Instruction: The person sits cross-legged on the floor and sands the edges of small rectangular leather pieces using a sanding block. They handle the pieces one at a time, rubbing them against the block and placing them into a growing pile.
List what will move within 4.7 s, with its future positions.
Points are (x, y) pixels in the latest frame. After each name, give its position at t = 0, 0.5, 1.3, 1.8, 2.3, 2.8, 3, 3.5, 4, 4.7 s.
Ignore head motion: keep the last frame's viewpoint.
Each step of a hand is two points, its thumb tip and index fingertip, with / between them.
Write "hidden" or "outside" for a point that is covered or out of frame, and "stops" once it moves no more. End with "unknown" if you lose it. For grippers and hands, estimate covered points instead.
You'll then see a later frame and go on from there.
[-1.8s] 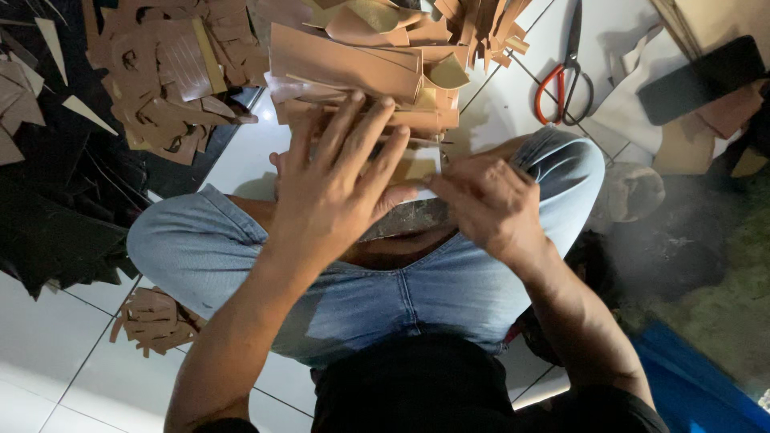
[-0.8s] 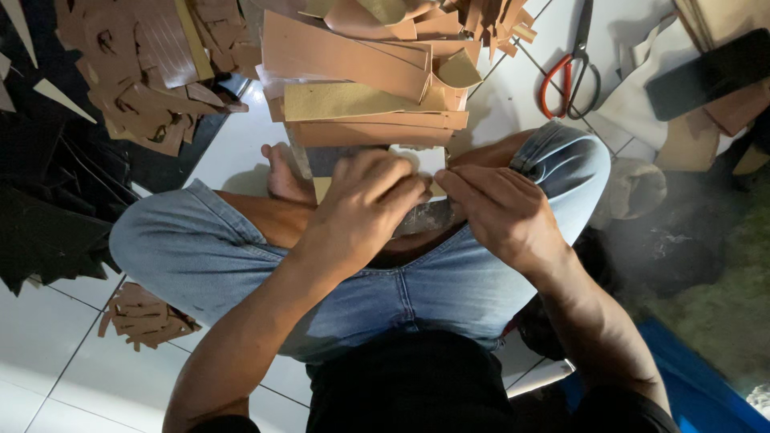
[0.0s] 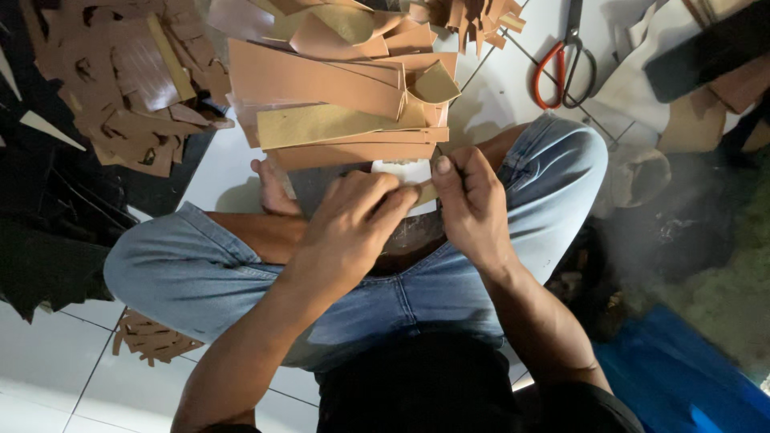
tan leather strip: (421, 192) (438, 186) (472, 161) (436, 190) (381, 196) (379, 202) (419, 196) (421, 191) (433, 187) (438, 174)
left hand: (397, 218)/(412, 190) (401, 220)/(427, 184) (422, 208)/(436, 167) (402, 218)/(414, 179) (394, 217)/(406, 182) (396, 226)/(409, 197) (391, 223)/(408, 193) (394, 221)/(412, 196) (402, 221)/(426, 189) (414, 218)/(427, 185)
right hand: (440, 160)/(443, 172) (454, 146)/(453, 156) (554, 113)/(545, 117) (415, 254)/(428, 239) (441, 196)/(432, 169) (454, 202)/(435, 185) (461, 197)/(447, 181) (440, 163)/(441, 168) (452, 151)/(453, 154) (449, 117)/(454, 125)

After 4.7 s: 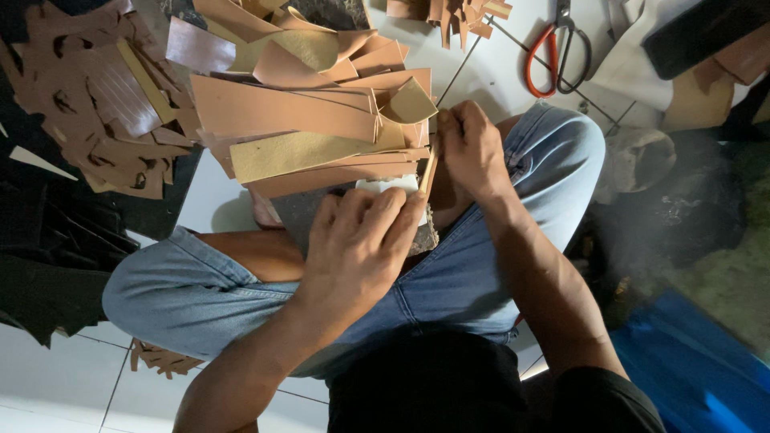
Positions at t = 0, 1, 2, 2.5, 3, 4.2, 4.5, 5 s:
tan leather strip: (331, 179) (393, 181) (368, 207) (375, 208) (415, 196) (452, 151) (452, 172) (349, 206)
left hand: (406, 226)/(416, 191) (369, 206)/(369, 183) (410, 223)/(405, 193) (391, 232)/(403, 206) (397, 226)/(409, 198) (413, 222)/(427, 187) (442, 240)/(436, 208) (386, 237)/(390, 204)
right hand: (439, 106)/(445, 114) (422, 188)/(422, 173) (436, 200)/(427, 183) (464, 200)/(438, 191) (432, 163)/(425, 157) (487, 92)/(478, 94) (515, 220)/(528, 211) (442, 203)/(441, 188)

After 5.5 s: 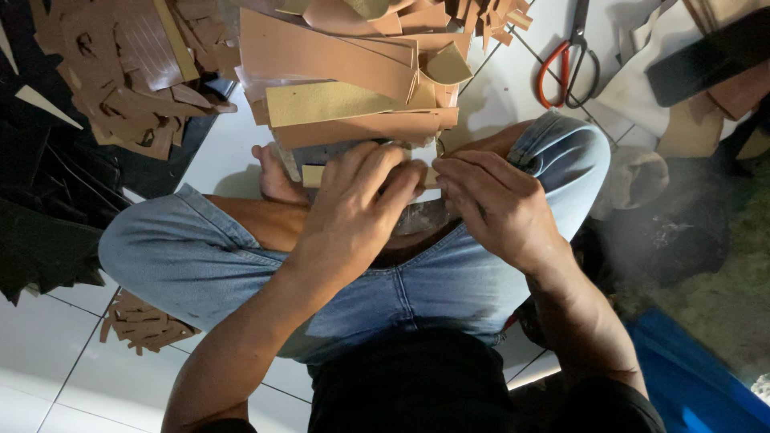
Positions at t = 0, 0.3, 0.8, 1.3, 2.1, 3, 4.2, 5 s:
tan leather strip: (373, 177) (379, 178) (437, 178) (431, 179) (441, 165) hidden hidden hidden
tan leather strip: hidden hidden hidden hidden (365, 143) (364, 127) (382, 179) (387, 188)
left hand: (414, 199)/(416, 168) (410, 202)/(419, 177) (426, 196)/(427, 176) (406, 204)/(425, 180) (412, 203)/(431, 174) (395, 149)/(394, 108) (410, 190)/(407, 157) (399, 204)/(409, 182)
right hand: (449, 187)/(441, 161) (459, 191)/(441, 171) (455, 153)/(451, 157) (449, 150)/(444, 157) (450, 111)/(450, 119) (507, 76)/(532, 54) (440, 174)/(438, 149) (463, 189)/(445, 177)

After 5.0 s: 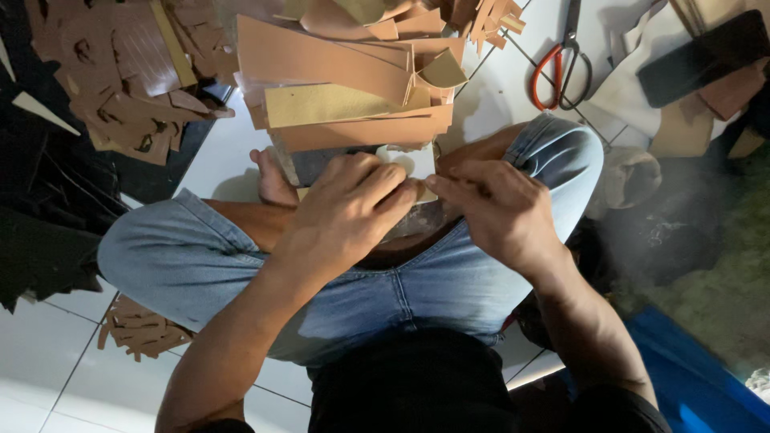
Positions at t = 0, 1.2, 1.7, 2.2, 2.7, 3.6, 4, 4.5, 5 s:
tan leather strip: (385, 191) (441, 177) (473, 160) (380, 183) (383, 187) (433, 183) (428, 184) (439, 176) (443, 163)
left hand: (397, 208)/(407, 186) (408, 212)/(429, 183) (427, 214)/(432, 182) (391, 211)/(411, 168) (406, 201)/(412, 169) (417, 208)/(431, 179) (395, 214)/(414, 195) (402, 216)/(423, 189) (409, 204)/(432, 174)
right hand: (461, 192)/(443, 180) (457, 120)/(460, 134) (585, 125)/(577, 136) (428, 205)/(435, 192) (440, 183)/(432, 157) (445, 160)/(444, 157) (444, 159)/(443, 166) (457, 141)/(456, 149) (458, 113)/(461, 125)

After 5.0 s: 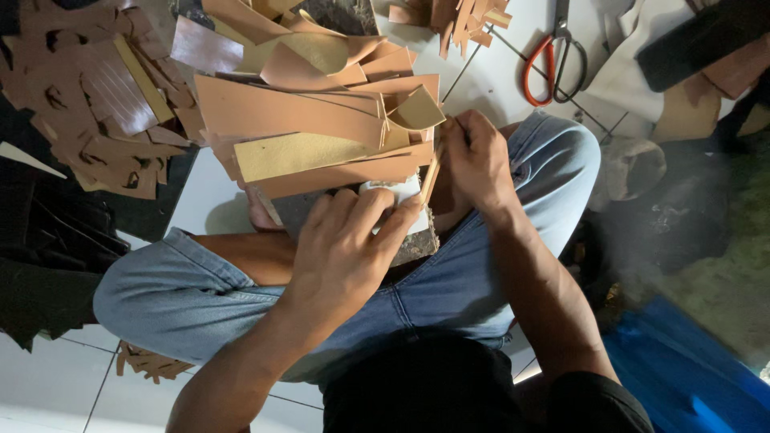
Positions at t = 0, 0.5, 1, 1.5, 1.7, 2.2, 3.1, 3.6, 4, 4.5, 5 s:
tan leather strip: (430, 177) (533, 60) (469, 40) stops
tan leather strip: hidden (334, 164) (379, 145) (368, 211) (365, 216) (366, 226) (418, 205) (440, 182) (470, 161) (402, 221) (367, 222)
left hand: (395, 228)/(417, 196) (379, 206)/(390, 173) (365, 191)/(370, 161) (393, 226)/(390, 191) (399, 225)/(396, 191) (396, 237)/(403, 216) (391, 236)/(407, 212) (410, 236)/(423, 203) (424, 236)/(428, 202) (389, 255)/(404, 209) (405, 225)/(403, 194)
right hand: (446, 113)/(450, 124) (538, 38)/(542, 42) (406, 172)/(410, 161) (433, 220)/(428, 202) (430, 206)/(423, 179) (445, 219)/(422, 198) (444, 151)/(444, 162) (457, 115)/(459, 127) (536, 105)/(531, 102) (423, 262)/(432, 244) (435, 205)/(428, 184)

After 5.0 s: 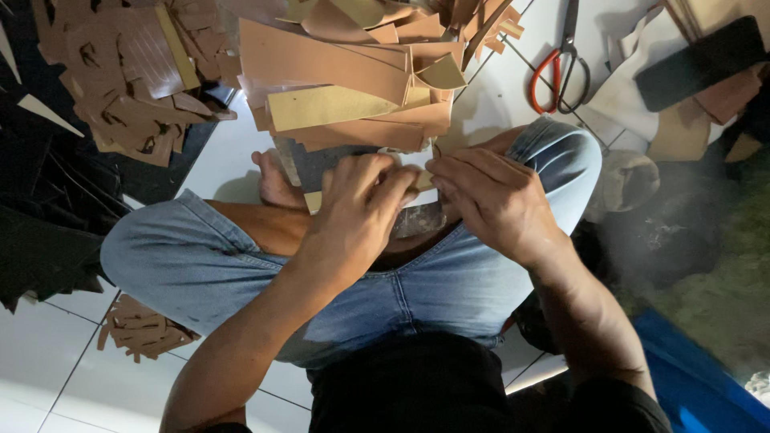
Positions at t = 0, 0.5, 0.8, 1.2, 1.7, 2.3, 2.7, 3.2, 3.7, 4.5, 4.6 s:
tan leather strip: (383, 190) (386, 193) (433, 176) (434, 177) (443, 169) (440, 157) (447, 142) (503, 17) stops
tan leather strip: hidden hidden hidden hidden hidden hidden hidden (326, 55) (375, 55) (380, 183) (381, 185)
left hand: (415, 203)/(416, 173) (406, 211)/(415, 182) (416, 208)/(429, 175) (404, 214)/(421, 188) (405, 215)/(434, 177) (425, 205)/(430, 179) (426, 202)/(434, 173) (367, 120)/(356, 91) (352, 93)/(344, 75) (407, 194)/(409, 160) (406, 197)/(409, 165)
right hand: (444, 184)/(440, 163) (466, 194)/(441, 175) (443, 162)/(442, 153) (448, 156)/(444, 155) (450, 138)/(453, 145) (443, 112)/(447, 119) (464, 84)/(464, 89) (501, 68)/(516, 38) (421, 84)/(433, 42) (434, 177)/(430, 149) (436, 183)/(434, 157)

